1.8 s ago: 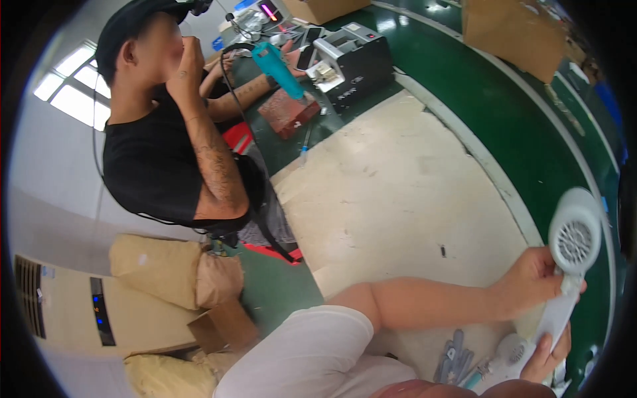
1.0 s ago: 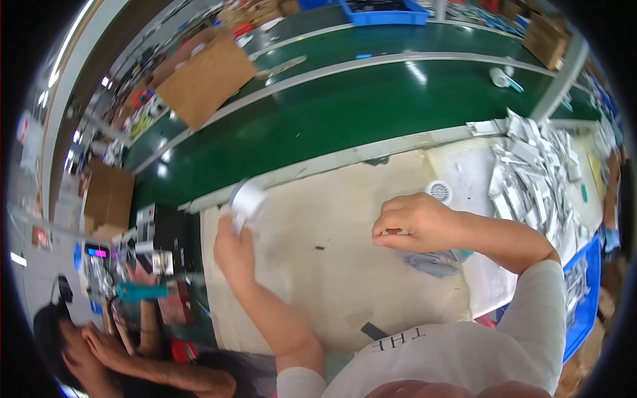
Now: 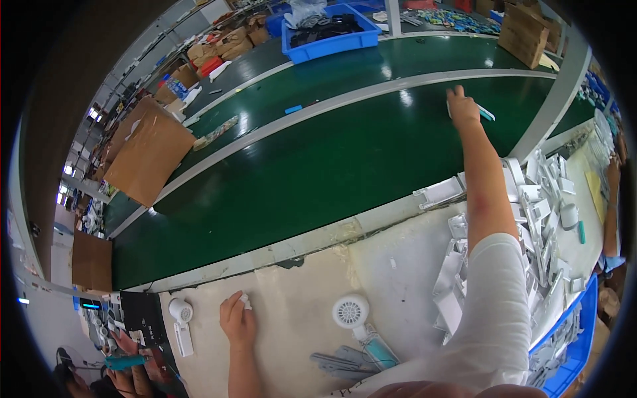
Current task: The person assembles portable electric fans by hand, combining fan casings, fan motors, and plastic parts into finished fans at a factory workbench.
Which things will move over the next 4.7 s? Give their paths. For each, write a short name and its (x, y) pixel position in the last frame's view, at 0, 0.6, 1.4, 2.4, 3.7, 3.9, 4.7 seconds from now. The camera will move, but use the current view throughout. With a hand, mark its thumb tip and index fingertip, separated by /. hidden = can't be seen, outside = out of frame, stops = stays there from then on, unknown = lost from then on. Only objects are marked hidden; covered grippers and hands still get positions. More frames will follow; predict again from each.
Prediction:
white handheld fan: (470, 107) (217, 366) (249, 357) (248, 363) (204, 331) (214, 326) (176, 365)
white plastic handle cover: hidden hidden hidden hidden (378, 268) (381, 265) (249, 312)
left hand: (244, 309)/(244, 300) (222, 278)/(251, 266) (284, 321)/(291, 303) (302, 334)/(292, 317) (238, 293)/(244, 270) (249, 290)/(254, 268) (232, 310)/(225, 285)
right hand: (454, 107)/(448, 93) (287, 307)/(250, 207) (319, 294)/(287, 316) (317, 324)/(270, 300) (427, 269)/(397, 265) (397, 275)/(378, 252) (271, 324)/(229, 315)

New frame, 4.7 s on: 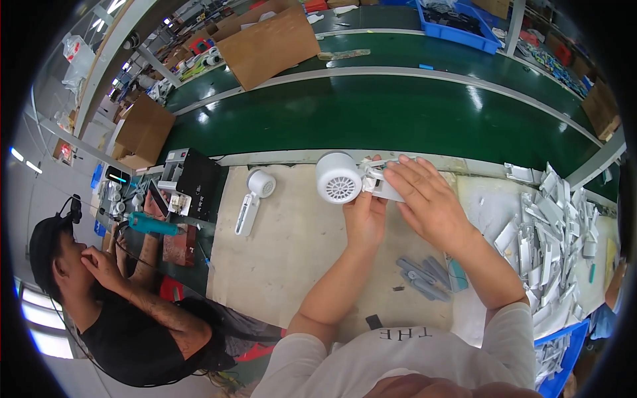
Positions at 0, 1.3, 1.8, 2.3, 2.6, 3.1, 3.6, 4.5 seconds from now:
white handheld fan: (360, 181) (370, 186) (372, 209) (370, 181) (363, 176) (371, 179) (269, 197) (268, 211)
white handheld fan: (457, 274) (457, 274) (457, 274) (457, 274) (457, 274) (457, 274) (457, 274) (442, 220)
white plastic handle cover: (390, 186) (410, 196) (402, 214) (389, 189) (375, 181) (404, 189) hidden hidden
left hand: (369, 181)/(365, 159) (378, 194)/(382, 166) (372, 230)/(378, 195) (363, 179)/(369, 166) (351, 172)/(363, 162) (374, 178)/(378, 163) (267, 213)/(254, 200) (417, 197)/(427, 197)
right hand: (407, 203)/(391, 172) (418, 212)/(429, 201) (416, 224)/(423, 196) (402, 193)/(412, 197) (385, 207)/(403, 188) (417, 200)/(422, 198) (551, 369)/(543, 377) (444, 214)/(445, 181)

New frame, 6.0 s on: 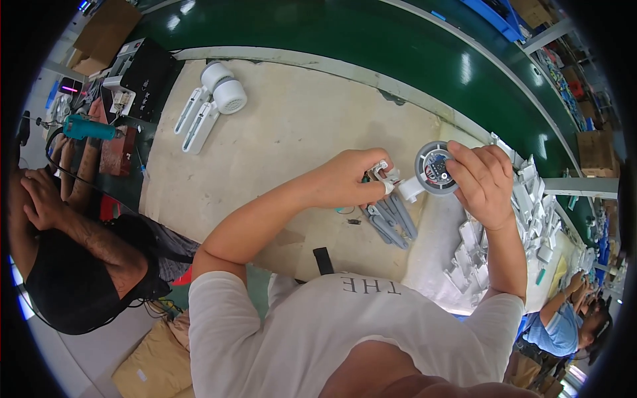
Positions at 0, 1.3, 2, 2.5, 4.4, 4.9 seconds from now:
white handheld fan: (413, 179) (418, 166) (412, 165) (377, 129) (361, 79) (357, 79)
white plastic handle cover: hidden hidden hidden (492, 205) (387, 150) (387, 150)
left hand: (383, 190)/(384, 179) (386, 174)/(390, 163) (383, 179)/(384, 160) (381, 142)/(386, 141) (357, 77)/(373, 71) (350, 76)/(365, 71)
right hand: (459, 170)/(452, 160) (464, 166)/(459, 160) (436, 191)/(438, 134) (474, 206)/(482, 188) (463, 167)/(469, 158) (446, 172)/(448, 147)

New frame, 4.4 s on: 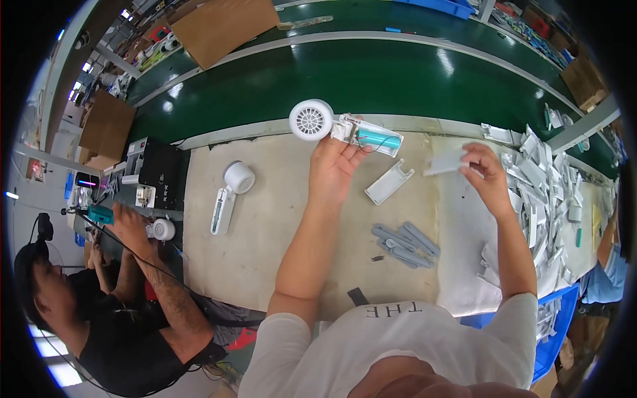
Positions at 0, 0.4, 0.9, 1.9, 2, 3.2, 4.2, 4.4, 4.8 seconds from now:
white handheld fan: (341, 129) (340, 129) (337, 134) (331, 127) (337, 123) (247, 196) (234, 188) (205, 185) (197, 195)
white plastic handle cover: (448, 161) (442, 169) (370, 145) (373, 138) (376, 138) hidden hidden hidden hidden
left hand: (336, 131)/(349, 118) (332, 130)/(344, 120) (340, 135)/(339, 114) (336, 140)/(329, 116) (341, 134)/(333, 111) (250, 210)/(238, 195) (235, 203)/(223, 192) (210, 198)/(197, 189) (267, 200)/(249, 177)
right hand: (462, 172)/(464, 161) (450, 182)/(444, 158) (380, 161)/(370, 127) (391, 151)/(393, 146) (393, 145)/(391, 140) (458, 232)/(442, 230) (446, 233)/(433, 232) (444, 233)/(431, 230) (444, 233)/(435, 236)

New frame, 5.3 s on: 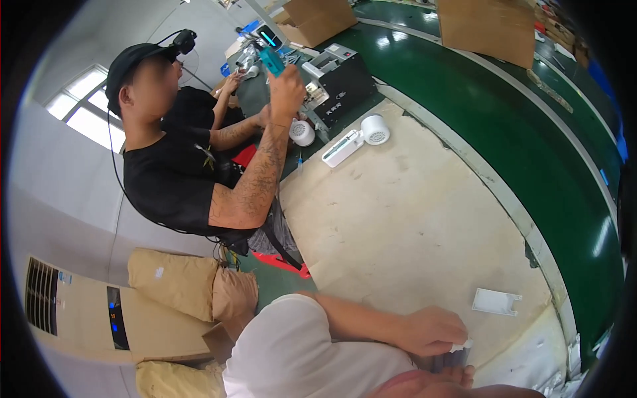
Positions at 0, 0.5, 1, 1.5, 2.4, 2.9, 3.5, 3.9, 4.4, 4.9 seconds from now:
left hand: (448, 345)/(461, 342) (448, 349)/(462, 346) (444, 353)/(457, 351) (443, 356)/(455, 354) (446, 356)/(453, 353) (447, 356)/(456, 352) (446, 355)/(456, 349) (449, 350)/(461, 345) (440, 362)/(453, 356) (427, 350)/(443, 350)
right hand: (470, 385)/(466, 371) (471, 382)/(466, 370) (433, 386)/(442, 361) (457, 375)/(447, 367) (469, 383)/(464, 370) (470, 381)/(464, 366) (472, 385)/(468, 368) (448, 393)/(440, 379) (459, 362)/(450, 347) (537, 359)/(543, 347)

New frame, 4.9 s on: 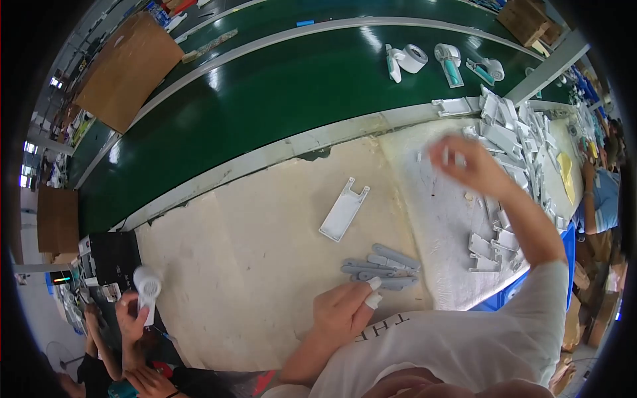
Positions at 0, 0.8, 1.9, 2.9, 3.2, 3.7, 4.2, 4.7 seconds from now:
white handheld fan: (403, 60) (362, 188) (365, 237) (394, 257) (359, 257) (259, 238) (276, 220) (264, 256)
white plastic handle cover: (343, 211) (343, 211) (343, 211) (343, 211) (356, 201) (377, 184) (398, 165) (315, 250)
left hand: (369, 296)/(374, 281) (266, 213)/(282, 185) (357, 249)/(353, 233) (376, 270)/(369, 253) (360, 269)/(362, 257) (261, 234)/(272, 211) (282, 221)/(281, 188) (271, 234)/(257, 202)
right hand: (440, 166)/(430, 157) (408, 140)/(351, 136) (411, 209)/(376, 217) (419, 254)/(384, 237) (396, 235)/(363, 209) (393, 192)/(375, 172) (399, 178)/(395, 138) (351, 237)/(319, 225)

